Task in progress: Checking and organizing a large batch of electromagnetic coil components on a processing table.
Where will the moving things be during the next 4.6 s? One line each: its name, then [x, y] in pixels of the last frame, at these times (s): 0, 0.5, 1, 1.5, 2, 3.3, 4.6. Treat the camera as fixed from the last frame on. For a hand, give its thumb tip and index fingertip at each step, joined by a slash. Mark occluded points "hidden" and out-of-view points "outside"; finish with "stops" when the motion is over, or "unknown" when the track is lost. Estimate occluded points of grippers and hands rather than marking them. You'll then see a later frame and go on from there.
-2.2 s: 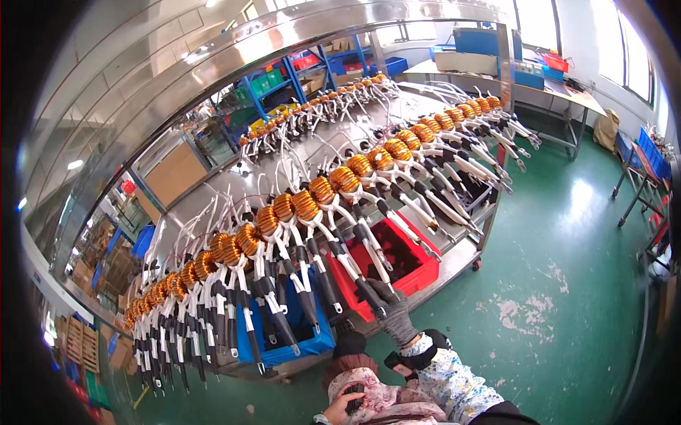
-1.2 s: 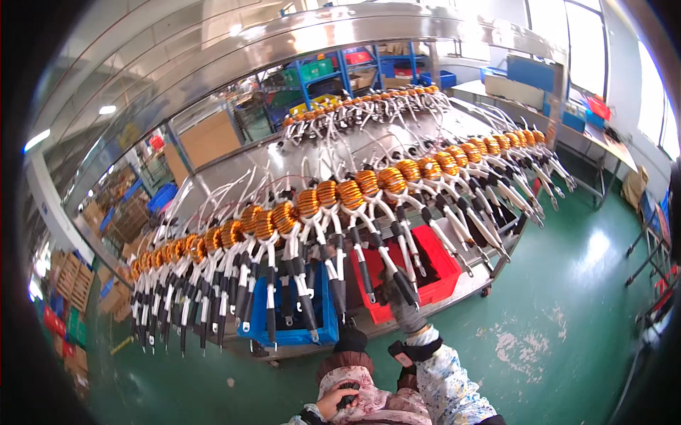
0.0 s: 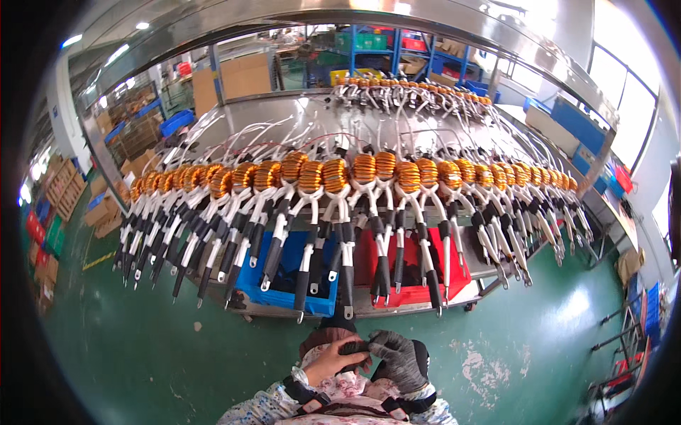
bunch of black heat-shrink sleeves: [352, 353] [348, 363] [346, 391] [334, 364] [332, 368] [345, 357] [374, 294]
black heat-shrink sleeve: hidden [444, 314] [470, 313] [467, 302] hidden hidden [494, 282]
left hand: [364, 356]/[363, 346] [363, 366]/[365, 356] [354, 405]/[362, 383] [344, 372]/[351, 361] [340, 372]/[348, 365] [359, 354]/[360, 349] [390, 273]/[392, 282]
right hand: [369, 351]/[370, 342] [423, 322]/[416, 322] [443, 317]/[430, 313] [437, 296]/[424, 295] [445, 279]/[435, 288] [443, 272]/[432, 269] [446, 268]/[431, 282]

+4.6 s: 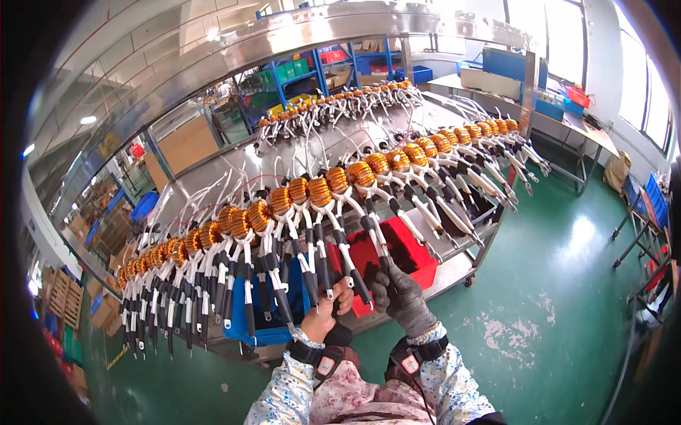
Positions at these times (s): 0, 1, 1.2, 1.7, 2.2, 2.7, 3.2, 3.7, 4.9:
bunch of black heat-shrink sleeves: [333, 305] [366, 321] [371, 318] [363, 317] [358, 315] [354, 317] [359, 316] [358, 318] [371, 298]
black heat-shrink sleeve: [384, 266] [368, 274] stops
black heat-shrink sleeve: hidden hidden [399, 302] [399, 272] [390, 274] hidden hidden hidden hidden
left hand: [341, 282]/[348, 289] [378, 321]/[382, 313] [384, 314]/[391, 308] [374, 305]/[382, 308] [370, 307]/[380, 306] [366, 309]/[377, 308] [368, 309]/[380, 306] [369, 312]/[380, 307] [374, 281]/[387, 279]
right hand: [392, 261]/[382, 278] [380, 315]/[383, 307] [413, 283]/[410, 283] [407, 272]/[403, 269] [390, 272]/[389, 272] [390, 252]/[389, 260] [394, 241]/[386, 250] [396, 241]/[385, 247] [435, 288]/[433, 281]

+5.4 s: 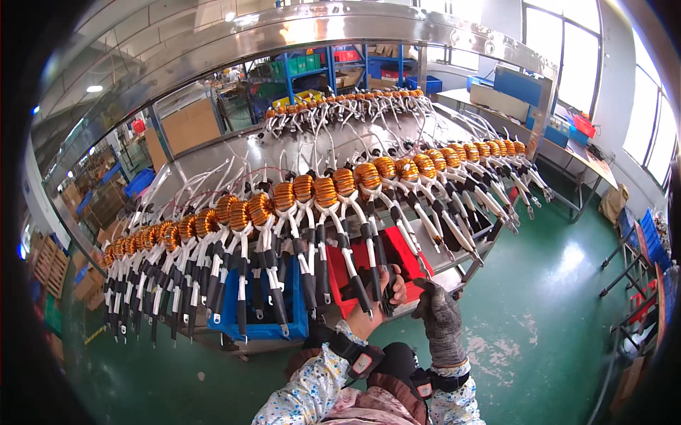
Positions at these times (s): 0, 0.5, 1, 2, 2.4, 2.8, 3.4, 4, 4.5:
bunch of black heat-shrink sleeves: [387, 291] [381, 291] [382, 288] [370, 294] [361, 293] [362, 296] [363, 294] [368, 318] [380, 321]
black heat-shrink sleeve: [421, 306] [421, 309] [422, 308] [407, 280] [404, 276] [401, 275] [396, 272] [391, 268] [394, 266]
left hand: [383, 268]/[398, 272] [378, 268]/[391, 274] [386, 262]/[392, 268] [374, 269]/[384, 279] [366, 271]/[378, 280] [368, 276]/[376, 287] [369, 278]/[375, 287] [377, 305]/[383, 304] [387, 317]/[392, 303]
right hand: [440, 288]/[420, 289] [441, 288]/[421, 286] [441, 285]/[418, 286] [412, 264]/[402, 268] [412, 267]/[406, 275] [408, 268]/[406, 281] [413, 260]/[406, 272] [413, 264]/[403, 277] [394, 311]/[396, 305]

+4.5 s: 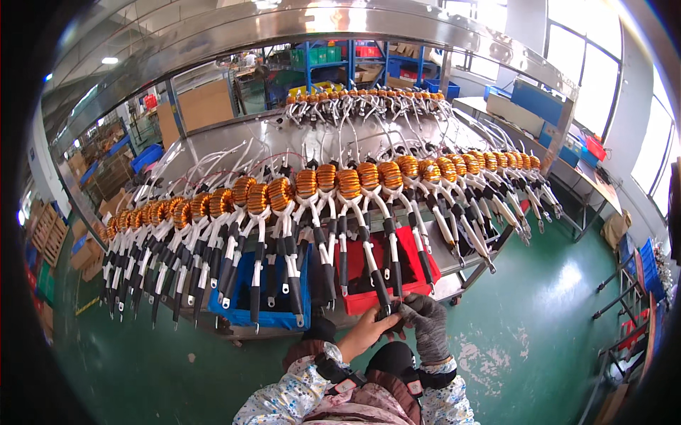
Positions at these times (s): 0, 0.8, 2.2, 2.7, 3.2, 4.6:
left hand: [397, 315]/[401, 301] [404, 308]/[418, 303] [397, 304]/[413, 291] [394, 307]/[411, 293] [393, 306]/[408, 291] [392, 312]/[406, 303]
right hand: [404, 309]/[407, 304] [430, 261]/[425, 258] [410, 242]/[407, 246] [414, 235]/[410, 240] [419, 234]/[411, 239] [419, 256]/[415, 259]

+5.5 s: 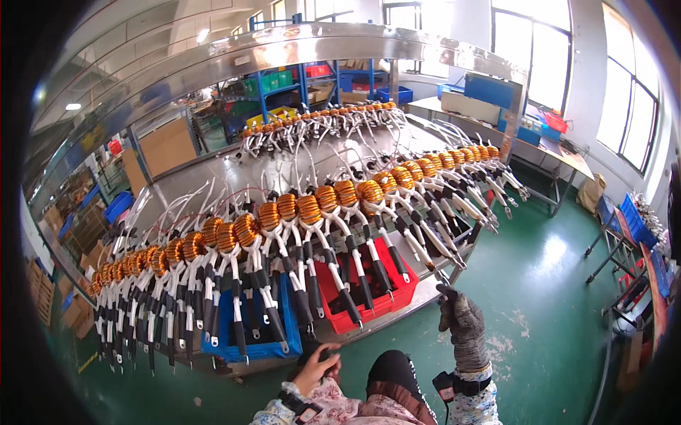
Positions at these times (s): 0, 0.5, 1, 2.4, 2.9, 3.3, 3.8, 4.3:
bunch of black heat-shrink sleeves: [323, 359] [314, 387] [313, 392] [311, 403] [307, 412] hidden hidden hidden
black heat-shrink sleeve: [444, 285] [438, 278] [419, 290] [416, 264] hidden hidden hidden hidden
left hand: [337, 356]/[340, 348] [321, 377]/[324, 383] [319, 380]/[323, 382] [319, 393]/[318, 386] [313, 400]/[315, 397] [307, 406]/[308, 402] [343, 384]/[343, 379] [419, 362]/[417, 355]
right hand: [459, 295]/[442, 296] [455, 281]/[441, 288] [418, 283]/[423, 283] [428, 263]/[418, 277] [384, 311]/[378, 317] [359, 326]/[363, 318] [331, 266]/[333, 258] [389, 349]/[384, 345]

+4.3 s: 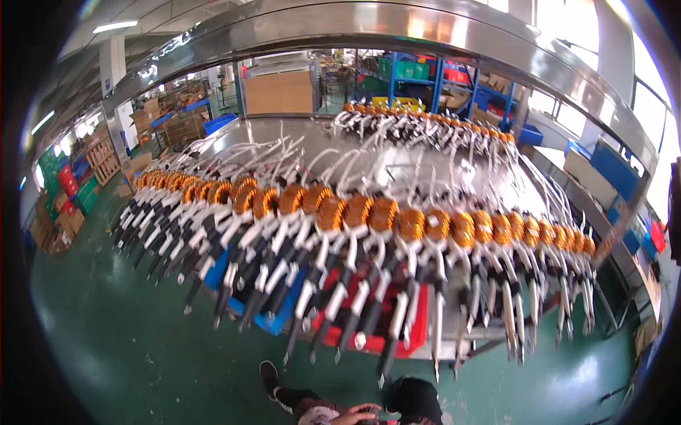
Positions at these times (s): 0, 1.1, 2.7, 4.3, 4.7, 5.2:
bunch of black heat-shrink sleeves: hidden [363, 416] [352, 409] [358, 405] [361, 397] [352, 407]
black heat-shrink sleeve: hidden hidden hidden hidden [375, 382] [398, 363]
left hand: [371, 413]/[376, 406] [368, 411]/[373, 402] [352, 403]/[356, 397] [366, 400]/[365, 404] [375, 391]/[378, 388] [362, 399]/[366, 394]
right hand: [364, 381]/[365, 374] [419, 350]/[414, 338] [441, 318]/[435, 318] [431, 330]/[410, 330] [385, 382]/[385, 376] [396, 358]/[404, 344]

